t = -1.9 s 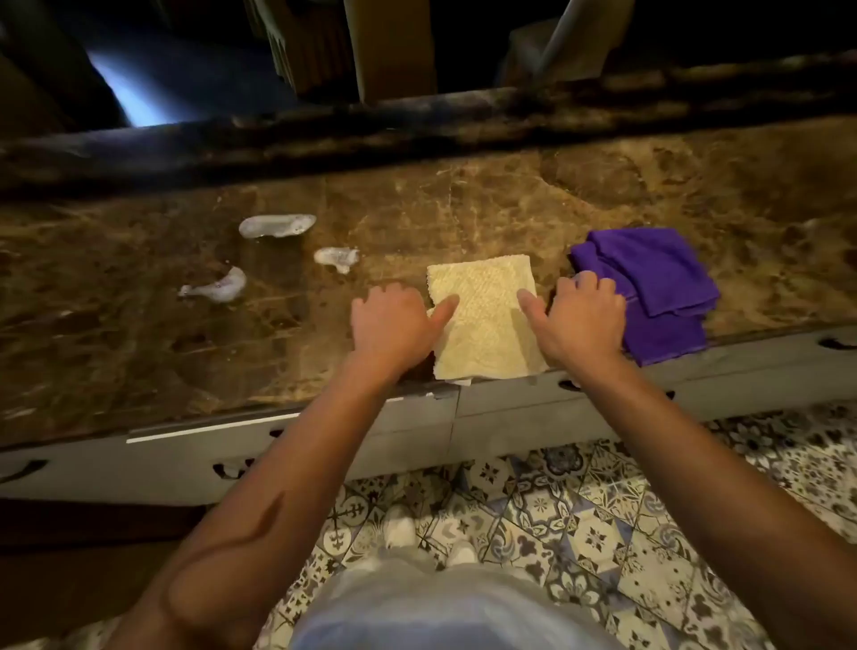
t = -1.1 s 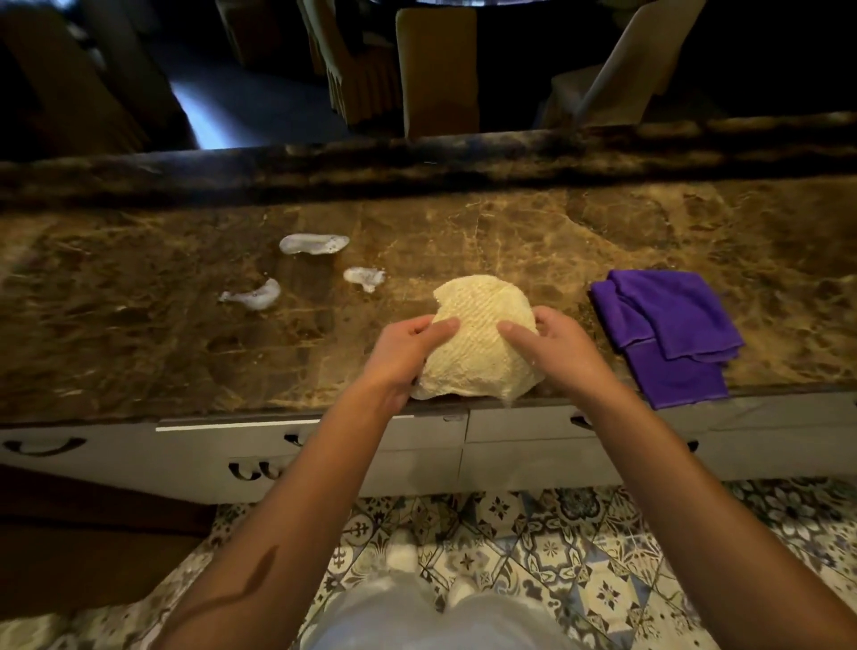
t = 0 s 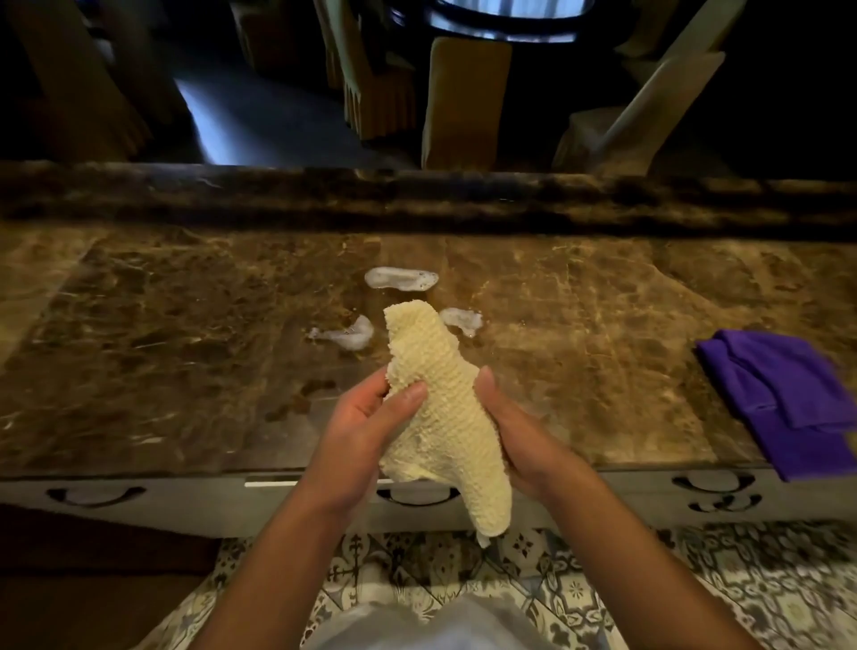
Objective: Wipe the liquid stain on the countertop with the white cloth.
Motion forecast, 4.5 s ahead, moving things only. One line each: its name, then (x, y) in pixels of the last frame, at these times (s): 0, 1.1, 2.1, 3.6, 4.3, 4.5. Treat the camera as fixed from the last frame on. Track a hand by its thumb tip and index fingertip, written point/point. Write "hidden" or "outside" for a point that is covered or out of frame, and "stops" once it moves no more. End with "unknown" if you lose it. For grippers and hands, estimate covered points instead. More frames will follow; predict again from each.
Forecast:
pale yellowish-white cloth: (446, 415) (530, 272) (494, 302) (466, 327) (438, 355) (459, 314)
left hand: (427, 386)/(440, 361) (293, 336)/(279, 317) (263, 312)/(235, 292) stops
right hand: (465, 370)/(419, 379) (527, 296)/(524, 286) (460, 300)/(476, 275) (434, 321)/(462, 295) (432, 365)/(405, 350) (452, 318)/(436, 303)

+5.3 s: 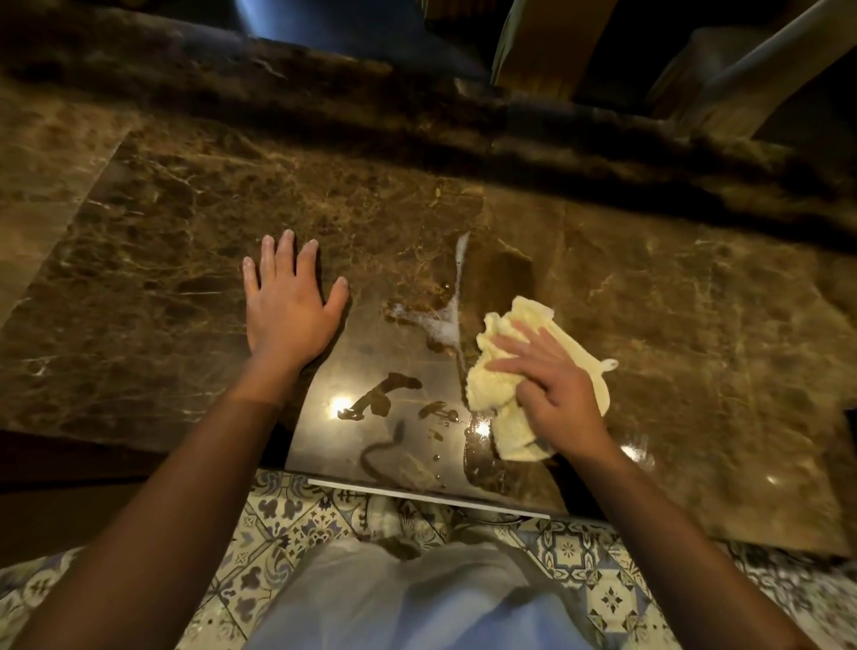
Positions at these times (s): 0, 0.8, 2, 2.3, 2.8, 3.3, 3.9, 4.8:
pale yellowish-white cloth: (534, 378) (480, 309) (570, 433) (591, 323) (500, 325) (626, 414) (496, 413) (502, 322)
left hand: (339, 279)/(307, 242) (339, 277)/(306, 239) (338, 280)/(306, 241) (340, 278)/(308, 239) (341, 279)/(308, 239) (339, 279)/(308, 242) (330, 289)/(325, 254) (301, 299)/(305, 259)
right hand: (520, 381)/(486, 367) (471, 313)/(446, 318) (520, 434)/(541, 380) (549, 310)/(580, 280) (472, 331)/(461, 296) (589, 395)/(609, 362) (456, 399)/(489, 359) (443, 314)/(483, 286)

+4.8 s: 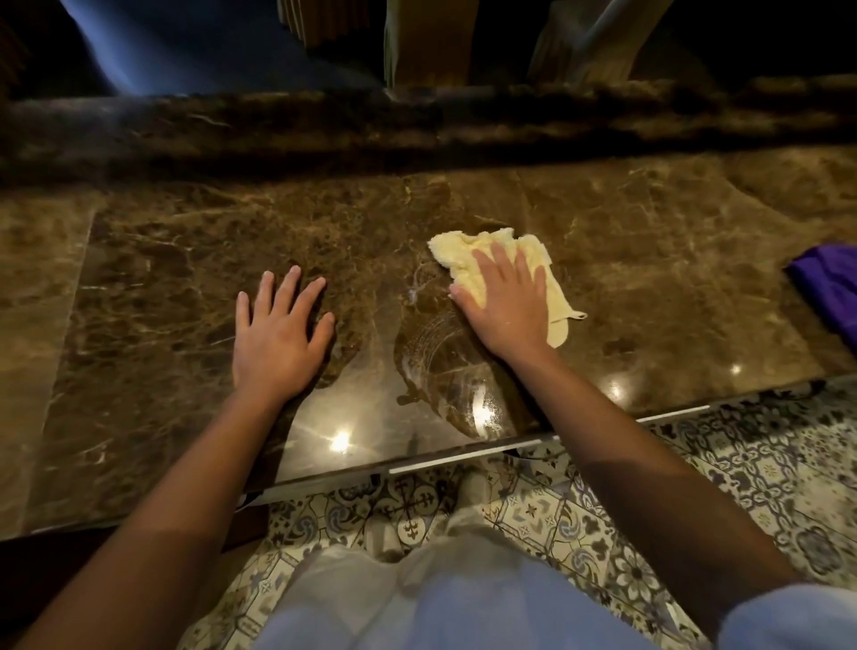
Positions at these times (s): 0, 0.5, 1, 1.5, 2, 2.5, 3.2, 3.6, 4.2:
pale yellowish-white cloth: (506, 279) (590, 282) (567, 313) (476, 372) (548, 318) (464, 276) (501, 228) (417, 294) (511, 365)
left hand: (327, 313)/(315, 279) (330, 311)/(314, 277) (328, 312)/(313, 277) (327, 313)/(313, 277) (327, 315)/(312, 278) (329, 314)/(315, 277) (315, 311)/(294, 273) stops
right hand: (456, 288)/(478, 255) (544, 281)/(588, 260) (551, 330)/(560, 295) (440, 386)/(484, 354) (537, 326)/(573, 294) (445, 293)/(464, 256) (481, 238)/(502, 205) (424, 313)/(400, 285) (517, 374)/(510, 341)

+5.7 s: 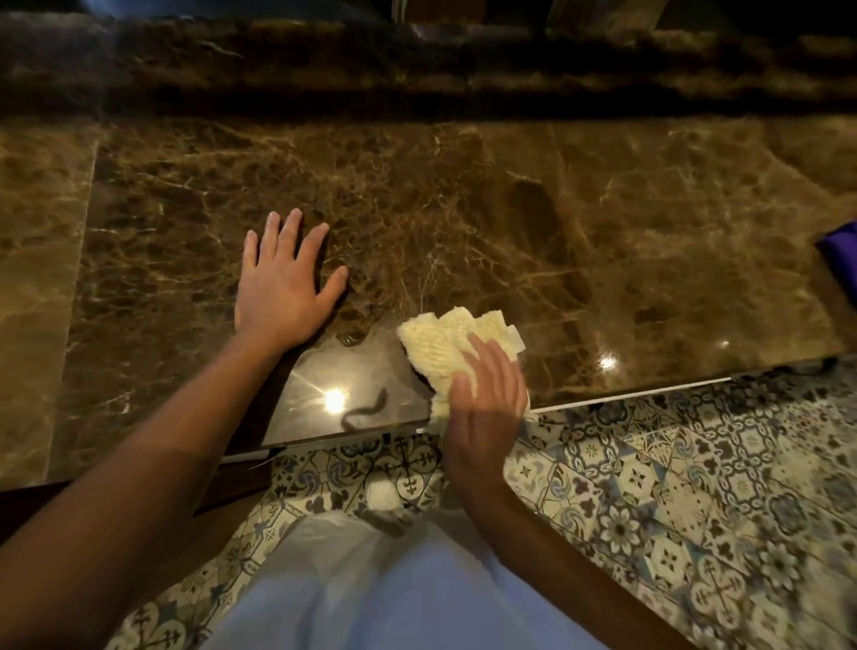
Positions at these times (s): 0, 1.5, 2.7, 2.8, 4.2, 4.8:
pale yellowish-white cloth: (462, 359) (443, 390) (496, 389) (536, 381) (586, 327) (453, 357)
left hand: (341, 265)/(317, 224) (340, 267)/(318, 224) (341, 267)/(319, 225) (340, 267)/(318, 225) (334, 287)/(314, 247) (320, 281)/(320, 261)
right hand: (465, 371)/(453, 346) (432, 403)/(409, 395) (485, 407)/(465, 415) (527, 395)/(507, 400) (605, 340)/(594, 309) (470, 356)/(451, 335)

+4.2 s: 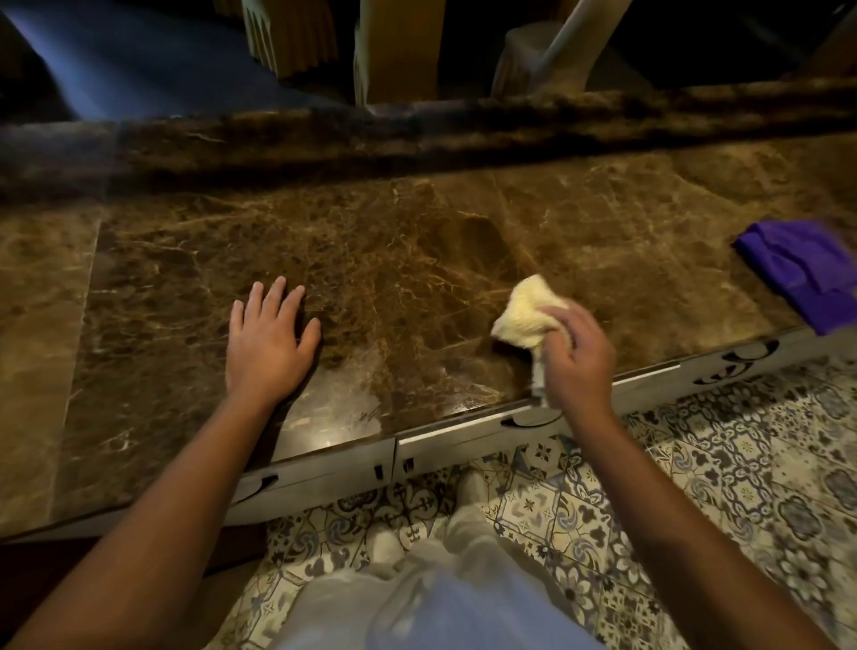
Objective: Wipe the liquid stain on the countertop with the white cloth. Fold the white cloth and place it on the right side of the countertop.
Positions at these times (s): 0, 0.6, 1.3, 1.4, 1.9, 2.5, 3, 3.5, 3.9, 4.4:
pale yellowish-white cloth: (533, 324) (419, 358) (537, 347) (592, 364) (852, 449) outside (792, 277) (741, 257) (717, 276) (718, 274)
left hand: (313, 317)/(293, 286) (300, 313)/(299, 297) (556, 319)/(557, 322) (633, 335)/(630, 336) (824, 425)/(803, 412) outside (748, 261)/(759, 266) (705, 241)/(711, 251) (669, 262)/(666, 273) (685, 255)/(656, 248)
right hand: (552, 335)/(539, 310) (436, 359)/(417, 343) (596, 328)/(560, 297) (649, 335)/(586, 323) outside/(852, 433) outside/(825, 402) (829, 275)/(817, 270) (756, 247)/(747, 251) (732, 254)/(739, 267) (773, 233)/(757, 239)

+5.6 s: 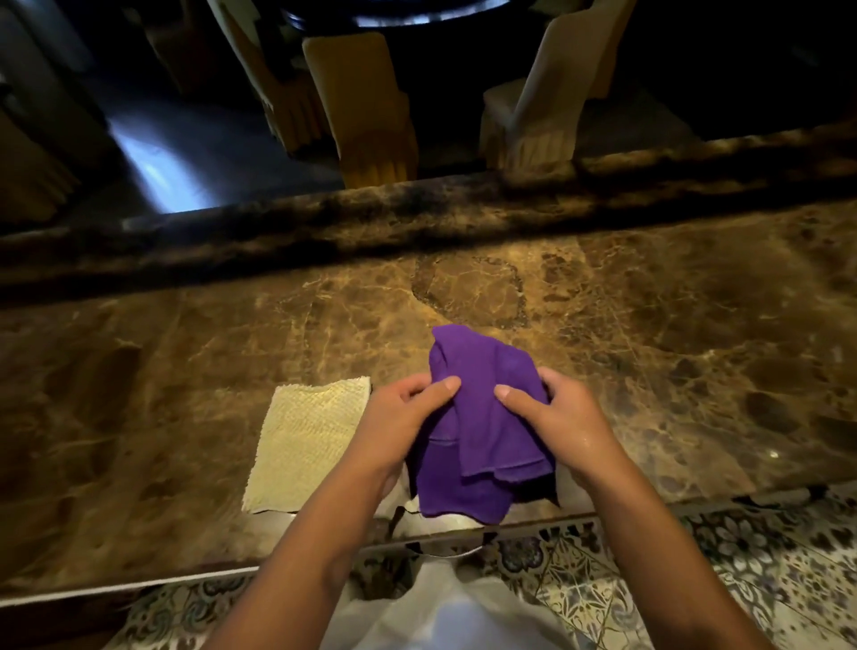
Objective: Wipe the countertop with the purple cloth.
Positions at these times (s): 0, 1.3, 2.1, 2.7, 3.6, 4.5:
purple cloth: (482, 422) outside outside (61, 406) (158, 372) (137, 500)
left hand: (462, 391)/(466, 401) outside outside outside outside outside
right hand: (497, 392)/(500, 383) outside outside outside/(5, 421) (74, 387)/(124, 350) (32, 532)/(95, 481)

